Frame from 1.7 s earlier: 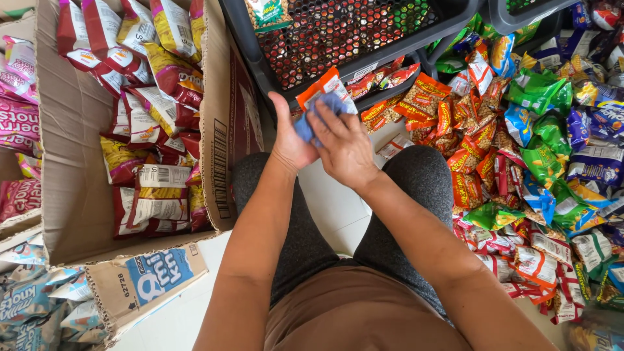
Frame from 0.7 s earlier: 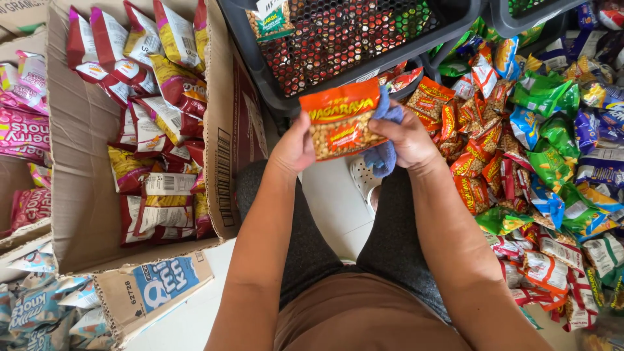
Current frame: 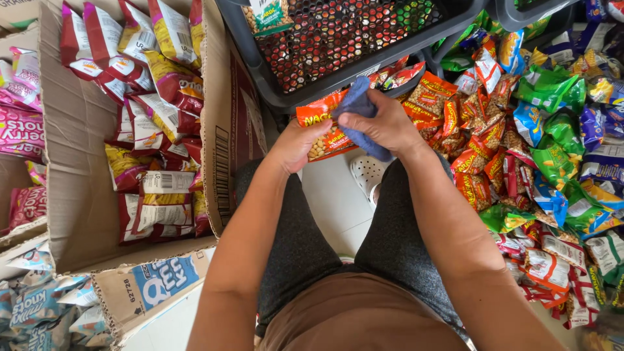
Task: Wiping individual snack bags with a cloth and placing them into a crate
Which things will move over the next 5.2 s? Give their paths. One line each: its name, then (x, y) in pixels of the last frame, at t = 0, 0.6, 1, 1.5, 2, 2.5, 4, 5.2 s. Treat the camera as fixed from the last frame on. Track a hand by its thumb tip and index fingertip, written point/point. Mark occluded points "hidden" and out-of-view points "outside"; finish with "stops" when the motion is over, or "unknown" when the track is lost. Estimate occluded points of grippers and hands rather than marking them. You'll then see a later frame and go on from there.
orange Nagaraya snack bag: (330, 127) (326, 119) (333, 125) (323, 116) (306, 98) (310, 98) (298, 87) (336, 113)
blue cloth: (361, 115) (379, 102) (363, 106) (360, 112) (373, 102) (348, 113) (317, 124) (319, 119)
left hand: (335, 122)/(333, 113) (327, 114)/(328, 111) (336, 119)/(336, 114) (322, 111)/(323, 109) (294, 98)/(297, 88) (305, 97)/(308, 86) (275, 87)/(303, 82) (287, 94)/(336, 107)
right hand: (335, 120)/(349, 105) (374, 76)/(369, 74) (350, 84)/(353, 97) (339, 108)/(347, 108) (371, 91)/(369, 85) (345, 80)/(341, 97) (315, 138)/(313, 117) (329, 130)/(315, 116)

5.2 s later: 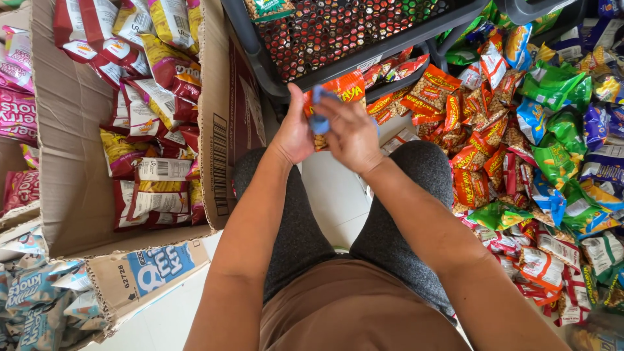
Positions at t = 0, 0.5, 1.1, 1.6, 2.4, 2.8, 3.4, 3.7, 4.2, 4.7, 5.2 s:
orange Nagaraya snack bag: (337, 105) (336, 139) (342, 118) (336, 132) (337, 140) (338, 141) (331, 111) (325, 115) (336, 117) (342, 148) (327, 110)
blue cloth: (320, 111) (337, 121) (375, 97) (336, 119) (334, 128) (343, 115) (376, 105) (344, 113) (364, 115) (352, 120) (338, 108)
left hand: (288, 84)/(337, 99) (308, 92)/(357, 126) (345, 126)/(340, 109) (332, 134)/(330, 135) (333, 141)/(334, 139) (333, 135)/(333, 132) (325, 109)/(323, 100) (335, 113)/(331, 99) (328, 120)/(328, 105) (343, 146)/(346, 134) (329, 118)/(334, 114)
right hand: (330, 123)/(316, 108) (328, 127)/(329, 92) (371, 79)/(373, 77) (336, 116)/(332, 105) (331, 125)/(331, 116) (333, 111)/(346, 110) (362, 94)/(366, 79) (329, 109)/(337, 94) (346, 114)/(355, 96) (348, 121)/(348, 86) (339, 113)/(356, 85)

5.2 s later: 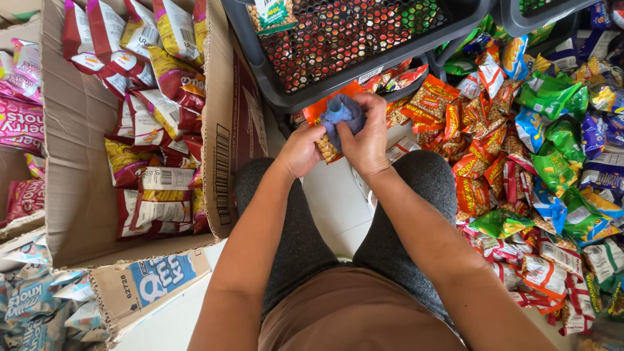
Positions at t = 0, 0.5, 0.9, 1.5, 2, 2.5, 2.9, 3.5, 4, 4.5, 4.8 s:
orange Nagaraya snack bag: (330, 119) (329, 115) (329, 115) (322, 114) (324, 134) (324, 134) (331, 117) (323, 120) (324, 126) (317, 114) (323, 122)
blue cloth: (341, 117) (329, 118) (348, 97) (323, 122) (346, 117) (346, 108) (323, 123) (354, 101) (331, 115) (324, 134) (334, 121)
left hand: (331, 127)/(336, 122) (324, 116)/(333, 116) (320, 103)/(339, 105) (309, 106)/(332, 113) (324, 117)/(339, 111) (313, 110)/(338, 111) (303, 105)/(331, 103) (294, 97)/(337, 99) (300, 106)/(338, 105) (301, 99)/(338, 99) (314, 116)/(333, 115)
right hand: (342, 122)/(358, 95) (325, 142)/(323, 107) (351, 107)/(351, 88) (323, 148)/(308, 121) (340, 113)/(346, 84) (343, 128)/(339, 103) (311, 150)/(317, 126) (350, 113)/(354, 94) (323, 132)/(326, 109) (315, 162)/(313, 120) (332, 135)/(331, 111)

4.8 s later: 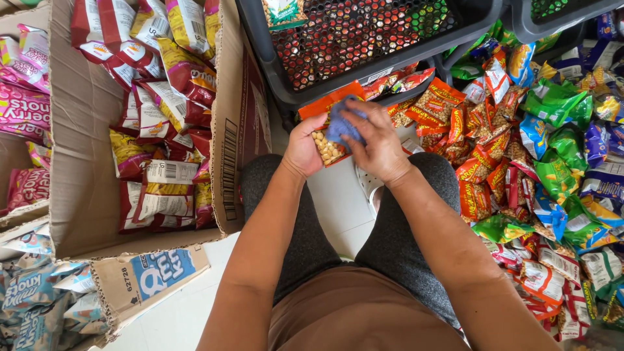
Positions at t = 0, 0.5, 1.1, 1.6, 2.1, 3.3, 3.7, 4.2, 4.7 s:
orange Nagaraya snack bag: (331, 122) (335, 117) (340, 133) (341, 139) (321, 102) (317, 103) (318, 103) (322, 102) (343, 128)
blue cloth: (344, 122) (335, 121) (362, 101) (351, 112) (323, 140) (353, 123) (368, 115) (329, 145) (376, 93)
left hand: (324, 115)/(342, 116) (318, 104)/(346, 101) (306, 104)/(358, 107) (326, 113)/(358, 121) (296, 99)/(322, 93) (297, 101)/(320, 91) (298, 103)/(320, 91) (303, 100)/(325, 94) (292, 99)/(356, 105)
right hand: (341, 135)/(341, 111) (334, 135)/(330, 118) (360, 108)/(360, 91) (348, 122)/(344, 105) (322, 156)/(317, 141) (351, 128)/(352, 113) (367, 119)/(370, 105) (328, 153)/(325, 139) (373, 97)/(376, 82)

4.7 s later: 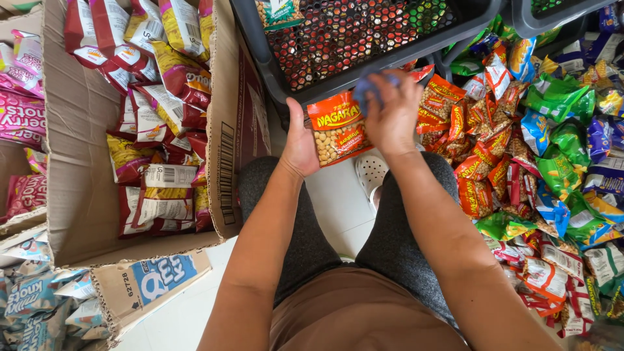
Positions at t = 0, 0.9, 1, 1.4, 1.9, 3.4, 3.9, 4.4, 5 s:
orange Nagaraya snack bag: (339, 127) (339, 120) (343, 119) (348, 138) (336, 113) (383, 85) (401, 86) (355, 132) (338, 144)
blue cloth: (372, 91) (367, 107) (366, 109) (364, 115) (322, 131) (418, 99) (434, 107) (390, 142) (386, 146)
left hand: (287, 99)/(351, 103) (317, 108)/(338, 104) (323, 102)/(323, 88) (344, 112)/(351, 111) (275, 100)/(332, 91) unknown
right hand: (370, 94)/(371, 79) (364, 117)/(344, 123) (363, 115)/(339, 116) (366, 116)/(362, 105) (323, 139)/(319, 122) (402, 97)/(403, 95) (423, 102)/(424, 104) (378, 142)/(392, 132) (393, 136)/(396, 132)

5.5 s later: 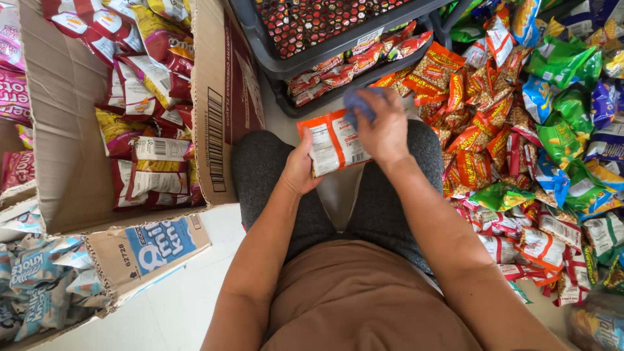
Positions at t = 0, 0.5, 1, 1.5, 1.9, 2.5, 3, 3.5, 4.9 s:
orange Nagaraya snack bag: (334, 141) (343, 152) (330, 152) (339, 139) (331, 135) (316, 125) (320, 120) (322, 128) (339, 132)
blue cloth: (361, 105) (349, 114) (328, 142) (320, 172) (369, 118) (365, 125) (313, 155) (361, 109) (321, 129)
left hand: (307, 125)/(335, 129) (290, 126)/(352, 136) (277, 132)/(342, 136) (280, 129)/(341, 136) (311, 122)/(332, 119) (292, 120)/(313, 111) (290, 121)/(321, 120) (309, 125)/(323, 114) (329, 158)/(332, 136)
right hand: (357, 112)/(357, 94) (345, 126)/(335, 111) (334, 153)/(316, 141) (334, 175)/(311, 173) (363, 126)/(362, 108) (362, 132)/(363, 114) (317, 165)/(307, 157) (354, 114)/(357, 95) (318, 143)/(314, 124)

